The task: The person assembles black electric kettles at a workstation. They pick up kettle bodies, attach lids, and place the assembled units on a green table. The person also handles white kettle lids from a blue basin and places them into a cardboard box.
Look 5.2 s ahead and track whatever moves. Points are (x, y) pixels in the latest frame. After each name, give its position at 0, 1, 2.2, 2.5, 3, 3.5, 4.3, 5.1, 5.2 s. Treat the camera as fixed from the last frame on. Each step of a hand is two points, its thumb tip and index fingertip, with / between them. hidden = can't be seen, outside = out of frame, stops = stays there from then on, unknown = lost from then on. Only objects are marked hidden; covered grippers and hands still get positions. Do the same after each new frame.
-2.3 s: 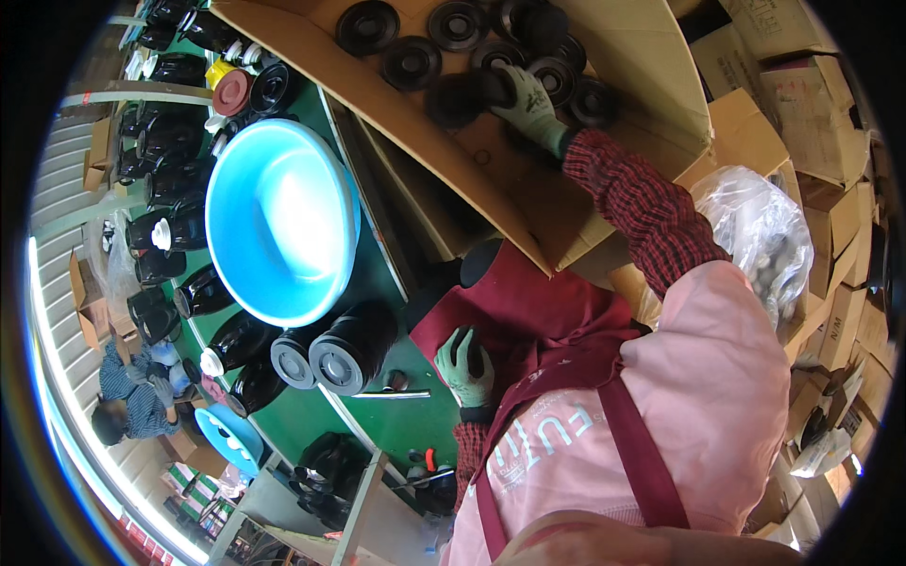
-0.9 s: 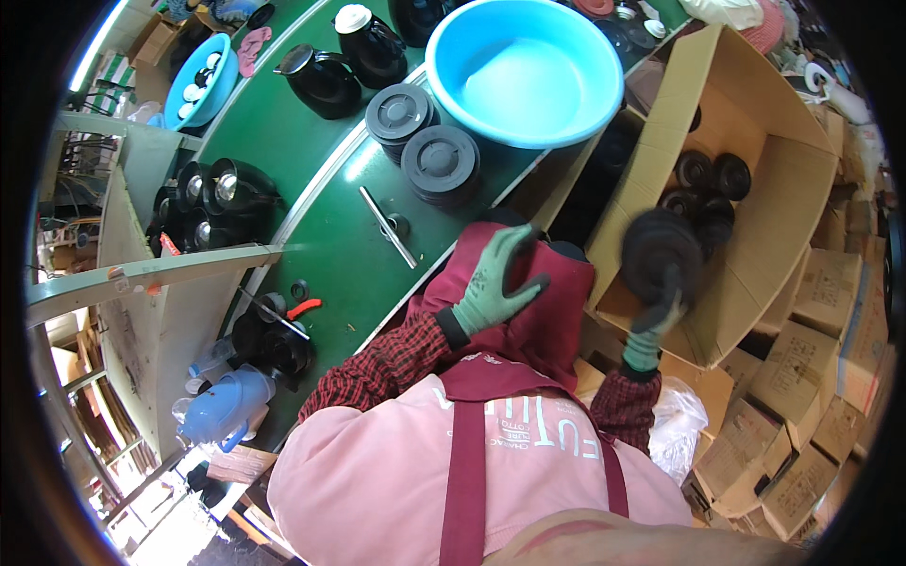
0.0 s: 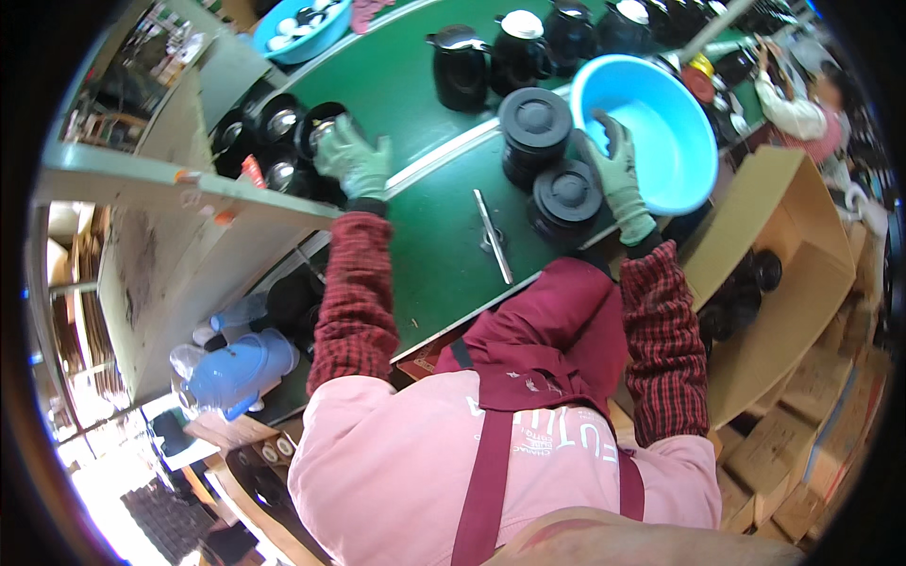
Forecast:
black round base disc: (535, 116) (535, 116) (535, 116) (535, 116) (559, 223) (587, 320) (573, 332) (599, 324) (612, 356)
glossy black kettle body: (328, 137) (526, 289) (463, 311) (456, 304) (437, 291) (504, 322) (505, 336) (528, 312) (556, 350)
left hand: (387, 140)/(347, 120) (427, 330)/(463, 296) (467, 336)/(473, 297) (466, 331)/(462, 289) (444, 323)/(431, 281) (464, 337)/(468, 287) (469, 338)/(473, 295) (445, 302)/(466, 274) (444, 308)/(464, 283)
right hand: (571, 137)/(592, 114) (561, 300)/(570, 261) (533, 293)/(527, 266) (496, 130)/(511, 70) (528, 213)/(548, 135) (563, 354)/(589, 284) (621, 343)/(601, 293) (640, 337)/(624, 279) (629, 352)/(628, 292)

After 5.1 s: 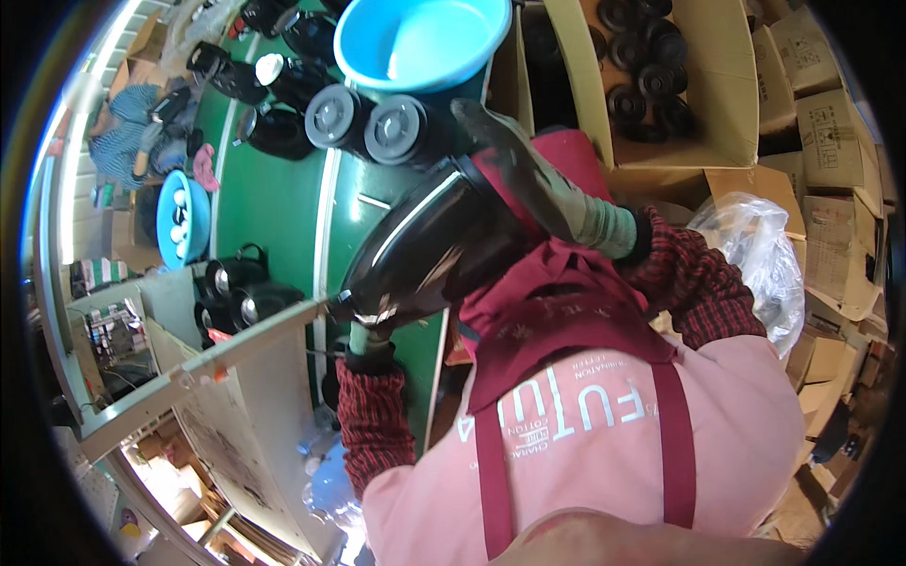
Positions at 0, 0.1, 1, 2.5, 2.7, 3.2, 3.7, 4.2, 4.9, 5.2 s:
black round base disc: (498, 192) (503, 208) (545, 192) (527, 197) (532, 188) (532, 188) (518, 194) (518, 207) (517, 219) (527, 208)
glossy black kettle body: (432, 243) (436, 255) (476, 224) (541, 234) (550, 238) stops
metal T-handle wrench: (379, 204) (379, 204) (379, 204) (411, 219) (451, 182) (527, 177) (521, 173) (500, 192) (494, 194) (511, 180)
left hand: (372, 296)/(381, 261) (380, 300)/(387, 268) (445, 240)/(419, 196) (411, 234)/(406, 203) (461, 216)/(444, 181) (507, 193)/(516, 156) (524, 170)/(541, 154) (482, 163)/(480, 166) (484, 204)/(486, 188) (489, 204)/(494, 181)
right hand: (491, 171)/(445, 146) (504, 191)/(457, 150) (561, 151)/(511, 154) (519, 181)/(506, 161) (548, 126)/(514, 129) (553, 163)/(523, 164) (490, 248)/(478, 241) (450, 144)/(450, 141) (471, 171)/(485, 166) (506, 154)/(488, 150)

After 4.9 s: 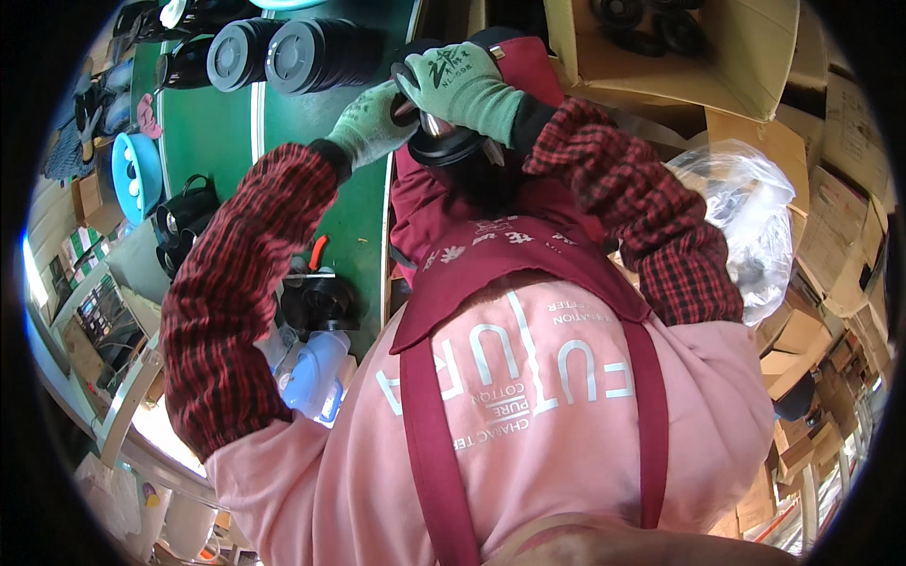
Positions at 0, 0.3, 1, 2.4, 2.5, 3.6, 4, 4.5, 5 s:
black round base disc: (447, 139) (458, 127) (466, 142) (282, 201) (271, 203) hidden hidden hidden hidden
glossy black kettle body: (478, 180) (478, 180) (478, 180) (348, 187) (333, 188) (335, 182) (339, 182) (213, 117) (206, 109)
metal T-handle wrench: (425, 106) (442, 91) (467, 107) (474, 98) (418, 121) (328, 116) stops
blue plastic basin: (290, 3) (290, 3) (290, 3) (290, 3) (290, 3) (290, 3) (290, 3) (290, 3) outside
left hand: (411, 120)/(415, 99) (415, 120)/(424, 92) (445, 112)/(487, 90) (389, 211)/(339, 178) (289, 202)/(302, 179) (322, 198)/(296, 186) (312, 199)/(294, 187) (185, 133)/(182, 135) (190, 93)/(180, 91)
right hand: (396, 82)/(417, 72) (443, 57)/(424, 52) (481, 149)/(512, 151) (482, 127)/(493, 150) (432, 143)/(449, 162) (366, 169)/(353, 154) (391, 161)/(384, 155) (466, 16)/(455, 10) outside

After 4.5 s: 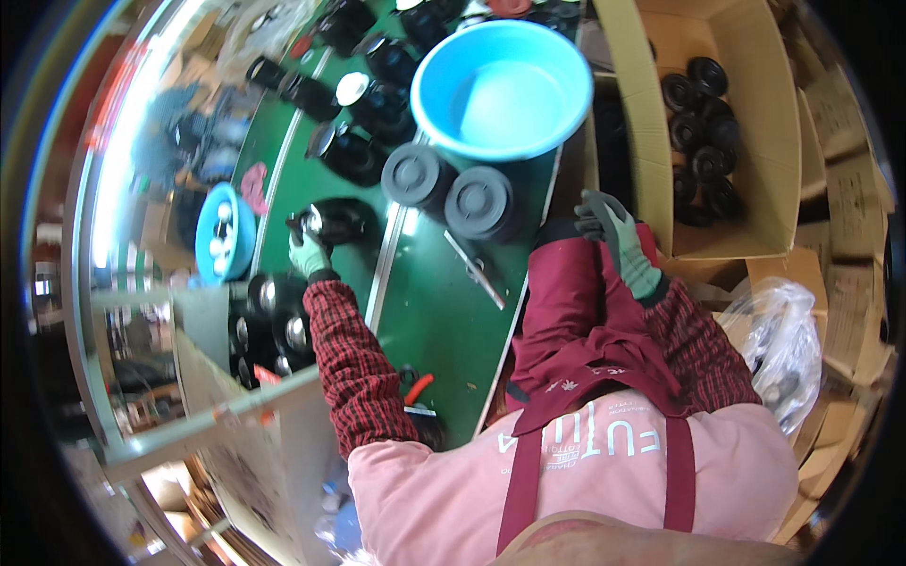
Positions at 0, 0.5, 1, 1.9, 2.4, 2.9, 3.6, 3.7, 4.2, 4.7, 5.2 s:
glossy black kettle body: (337, 222) (346, 199) stops
blue plastic basin: (501, 91) (513, 86) (758, 203) (782, 448) (772, 449) (797, 446) (786, 429) (780, 433) (770, 435) (763, 427) (755, 421)
clear plastic bag: (776, 354) (776, 354) (776, 354) (776, 354) (808, 403) (819, 418) (786, 402) (785, 414) (793, 420) (788, 423) (773, 421)
left hand: (309, 223)/(300, 223) (343, 186)/(331, 178) (587, 267)/(599, 236) (693, 280)/(704, 256) (761, 331)/(770, 336) unknown
right hand: (599, 203)/(588, 196) (530, 109)/(534, 125) (750, 319)/(744, 317) (756, 477)/(775, 485) (711, 508)/(742, 505) (739, 497)/(764, 498) (739, 464)/(758, 473) (742, 461)/(755, 466) (721, 453)/(721, 459) (718, 444)/(715, 442) (716, 439)/(714, 435)

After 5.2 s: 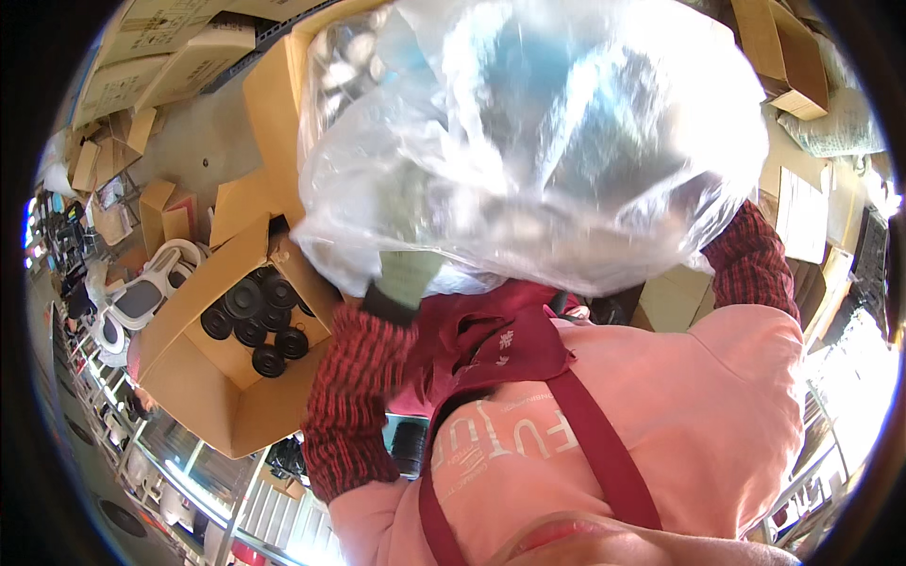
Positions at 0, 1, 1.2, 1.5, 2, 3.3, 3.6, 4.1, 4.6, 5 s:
blue plastic basin: (545, 99) (499, 138) (513, 132) (537, 197) (452, 377) (345, 446) stops
clear plastic bag: (524, 149) (389, 292) (411, 199) (410, 403) stops
heap of black and white lids: hidden (501, 145) (522, 161) (538, 216) (454, 374) (344, 445) stops
left hand: (467, 175)/(447, 142) (279, 117)/(299, 97) (326, 193)/(326, 173) (384, 200)/(378, 179) (410, 370)/(385, 356) (492, 397)/(488, 415) (492, 398)/(487, 414) (491, 403)/(485, 417) (487, 416)/(480, 427) (437, 371)/(416, 385)
right hand: (592, 137)/(588, 129) (592, 134)/(585, 142) (614, 138)/(608, 141) (657, 172)/(647, 169) (612, 219)/(594, 213) (389, 322)/(391, 324) (434, 188)/(409, 187) (381, 261)/(359, 233) (406, 341)/(388, 337) (421, 357)/(393, 365)

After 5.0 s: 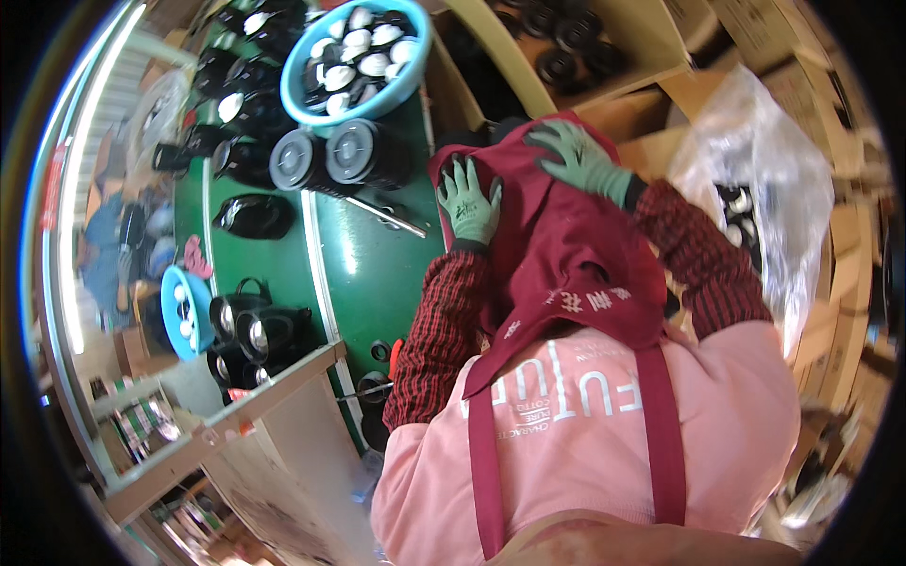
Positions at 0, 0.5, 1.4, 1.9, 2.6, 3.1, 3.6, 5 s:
glossy black kettle body: (255, 216) (255, 216) (266, 219) (348, 251) (350, 248) (350, 250) (348, 255) (356, 265)
black and white kettle lid: hidden hidden (451, 152) (388, 224) (307, 272) (322, 253) (322, 263) (337, 272)
left hand: (495, 181)/(465, 157) (468, 218)/(446, 201) (274, 235)/(250, 226) (378, 279)/(335, 257) (342, 275)/(291, 264) (347, 270)/(307, 240) (327, 262)/(294, 211) (363, 291)/(332, 251)
right hand: (545, 160)/(536, 128) (429, 89)/(423, 67) (466, 125)/(443, 134) (400, 207)/(385, 203) (384, 273)/(372, 230) (374, 269)/(369, 240) (373, 272)/(367, 243) (384, 258)/(369, 247)

